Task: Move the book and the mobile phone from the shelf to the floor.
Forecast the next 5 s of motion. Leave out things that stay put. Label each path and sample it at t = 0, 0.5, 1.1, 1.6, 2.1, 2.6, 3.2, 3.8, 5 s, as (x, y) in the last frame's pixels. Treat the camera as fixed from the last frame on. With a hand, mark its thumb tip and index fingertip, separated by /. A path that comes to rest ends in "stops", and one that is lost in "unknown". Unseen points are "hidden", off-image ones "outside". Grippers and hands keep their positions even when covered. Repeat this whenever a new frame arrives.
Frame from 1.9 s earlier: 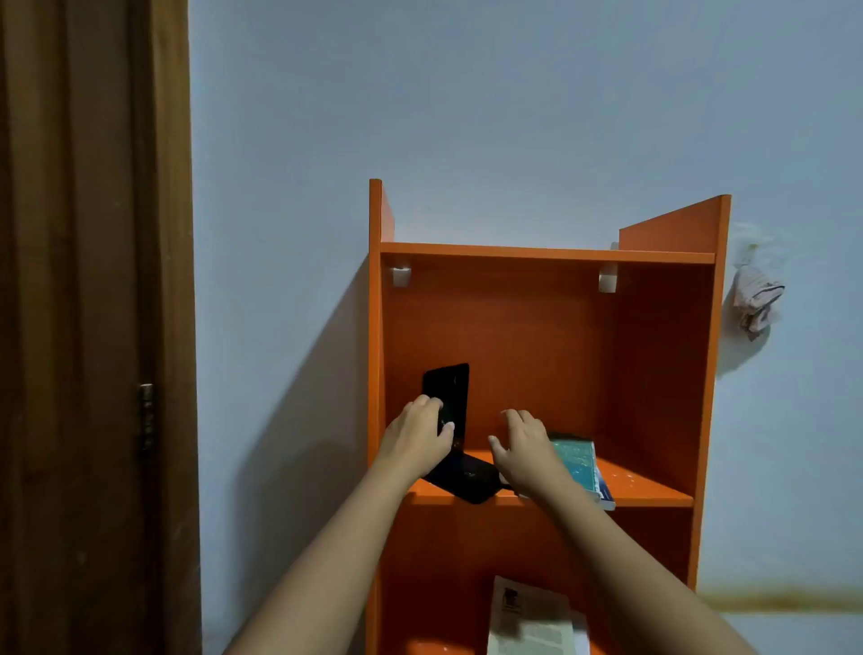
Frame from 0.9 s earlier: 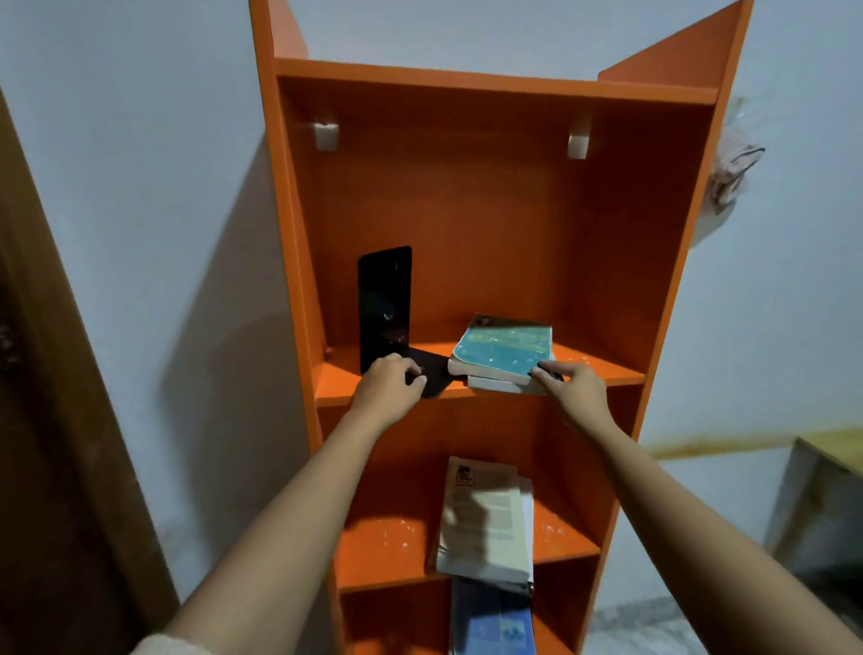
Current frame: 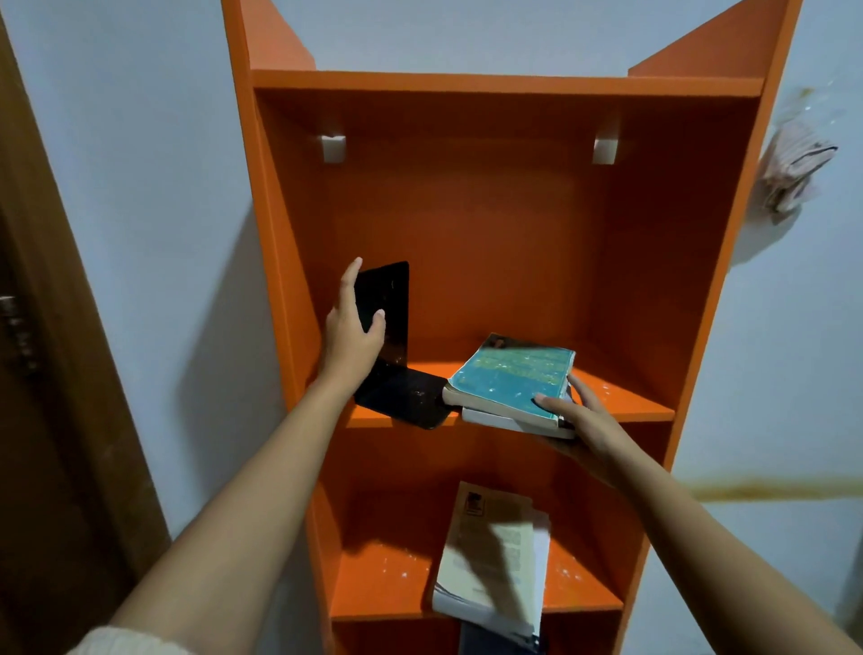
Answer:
black L-shaped metal bookend: (391, 365) (374, 411) outside outside outside outside outside outside outside
small book stack with teal cover: (512, 381) (542, 453) outside outside outside outside outside outside outside
left hand: (380, 309)/(357, 256) (347, 338)/(339, 286) outside outside outside outside outside outside outside
right hand: (532, 404)/(552, 369) (557, 442)/(572, 396) outside outside outside outside outside outside outside

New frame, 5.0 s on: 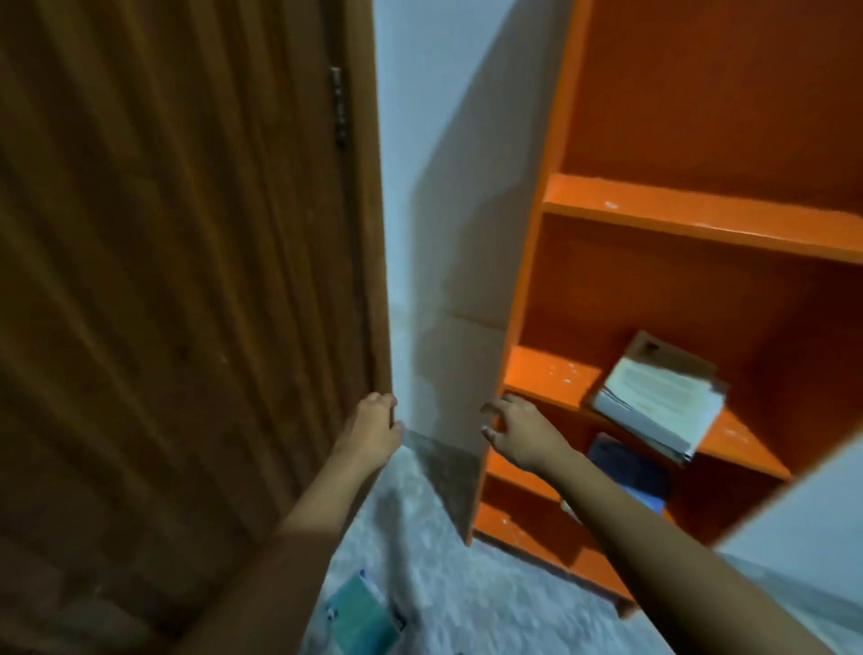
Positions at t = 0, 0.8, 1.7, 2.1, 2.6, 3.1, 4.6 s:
thick book stack with cream cover: (659, 397) (659, 397) (643, 401) (649, 424) (576, 472) (411, 471) (399, 587)
blue paperback book: (626, 475) (626, 475) (606, 502) (564, 517) (457, 562) (357, 571) (341, 622)
left hand: (401, 414)/(394, 395) (581, 495)/(570, 484) (572, 507)/(565, 484) (536, 499)/(528, 481) (433, 546)/(423, 528) (326, 556)/(321, 546) (311, 645)/(299, 637)
right hand: (482, 426)/(482, 406) (683, 415)/(722, 415) (669, 432)/(683, 413) (661, 481)/(688, 466) (596, 518)/(615, 489) (449, 496)/(454, 466) (409, 561)/(405, 551)

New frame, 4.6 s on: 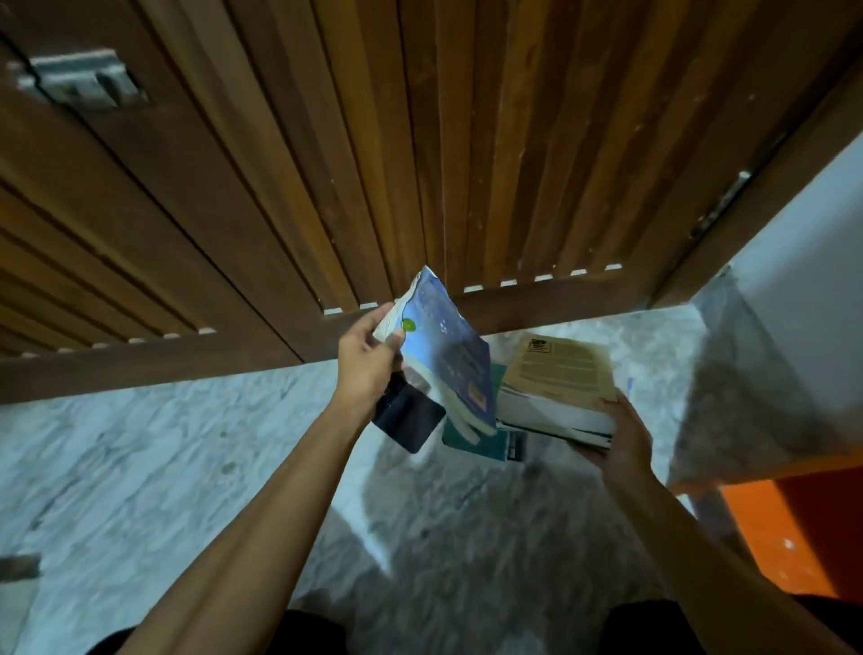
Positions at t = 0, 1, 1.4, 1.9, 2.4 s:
thick book stack with cream cover: (558, 388) (517, 510) (494, 471) (520, 527) (520, 527)
blue paperback book: (444, 348) (417, 411) (422, 414) (450, 415) (496, 433)
pink checked rag: hidden (427, 445) (447, 491) (489, 473) hidden
left hand: (398, 334)/(396, 314) (357, 383)/(353, 358) (368, 386)/(368, 366) (395, 380)/(393, 357) (443, 402)/(439, 376)
right hand: (593, 402)/(597, 388) (520, 431)/(527, 405) (501, 448)/(513, 422) (522, 444)/(528, 423) (522, 438)/(524, 427)

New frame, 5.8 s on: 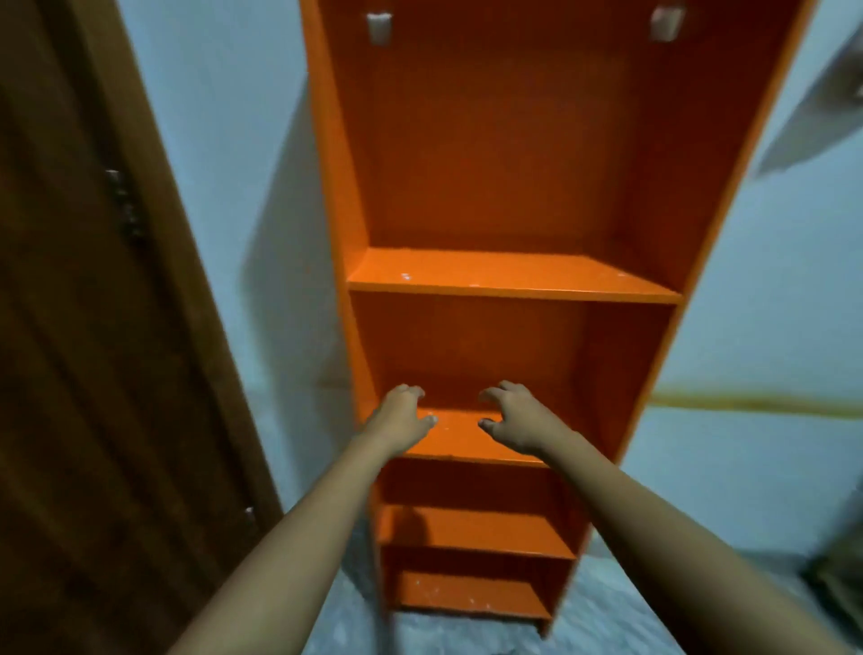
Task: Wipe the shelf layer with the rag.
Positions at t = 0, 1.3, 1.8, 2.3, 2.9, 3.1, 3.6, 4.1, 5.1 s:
pink checked rag: hidden hidden hidden hidden outside outside (654, 267) (460, 221) (566, 221)
left hand: (436, 416)/(419, 392) outside outside/(858, 11) outside outside outside (647, 214)/(637, 197) (443, 187)/(449, 154) (549, 198)/(557, 172)
right hand: (478, 415)/(481, 385) outside outside outside outside outside (683, 213)/(668, 202) (481, 203)/(488, 221) (582, 190)/(578, 184)

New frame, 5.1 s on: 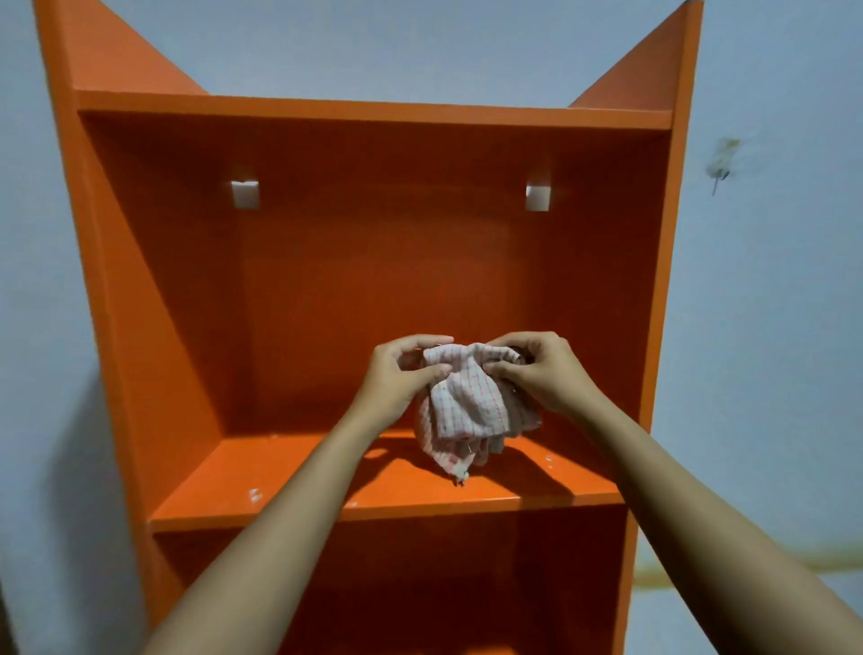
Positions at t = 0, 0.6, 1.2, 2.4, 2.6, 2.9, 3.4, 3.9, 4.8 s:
pink checked rag: (471, 402) (516, 417) (490, 440) (258, 486) (230, 478) (355, 432) (258, 422) (227, 466) (188, 531)
left hand: (447, 373)/(451, 344) (492, 409)/(501, 394) (416, 443)/(421, 434) (153, 425)/(174, 395) (133, 402)/(97, 348) (141, 396)/(98, 343) (138, 391)/(98, 340) (150, 399)/(103, 357) (148, 425)/(96, 359)
right hand: (485, 365)/(479, 358) (545, 406)/(530, 405) (475, 429)/(479, 413) (263, 492)/(265, 472) (249, 471)/(243, 457) (359, 432)/(356, 420) (247, 416)/(245, 418) (221, 471)/(211, 467) (193, 537)/(191, 531)

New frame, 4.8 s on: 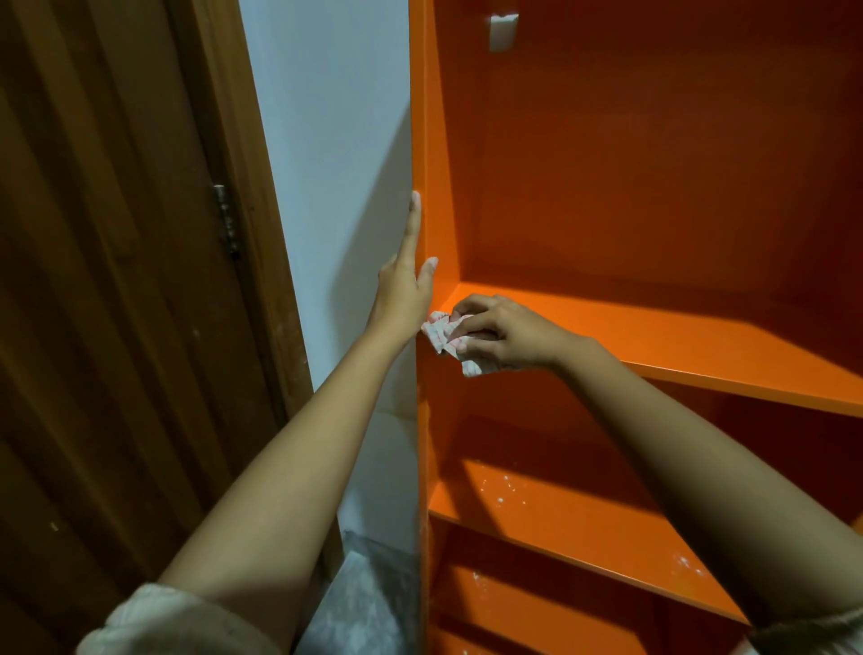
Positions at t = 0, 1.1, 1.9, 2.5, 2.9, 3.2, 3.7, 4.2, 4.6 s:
pink checked rag: (452, 340) (754, 404) (690, 550) (588, 490) (499, 460) (519, 474) (490, 498) (501, 467) (456, 463)
left hand: (435, 253)/(409, 191) (602, 371)/(605, 374) (471, 503)/(468, 498) (465, 499)/(467, 490) (466, 501)/(467, 489) (458, 502)/(458, 486) (433, 459)/(414, 424) (435, 445)/(415, 409) (434, 447)/(413, 408)
right hand: (458, 345)/(452, 341) (758, 424)/(755, 410) (702, 556)/(703, 558) (578, 479)/(577, 470) (499, 457)/(489, 454) (524, 470)/(513, 467) (490, 505)/(489, 501) (498, 466)/(496, 459) (459, 457)/(451, 462)

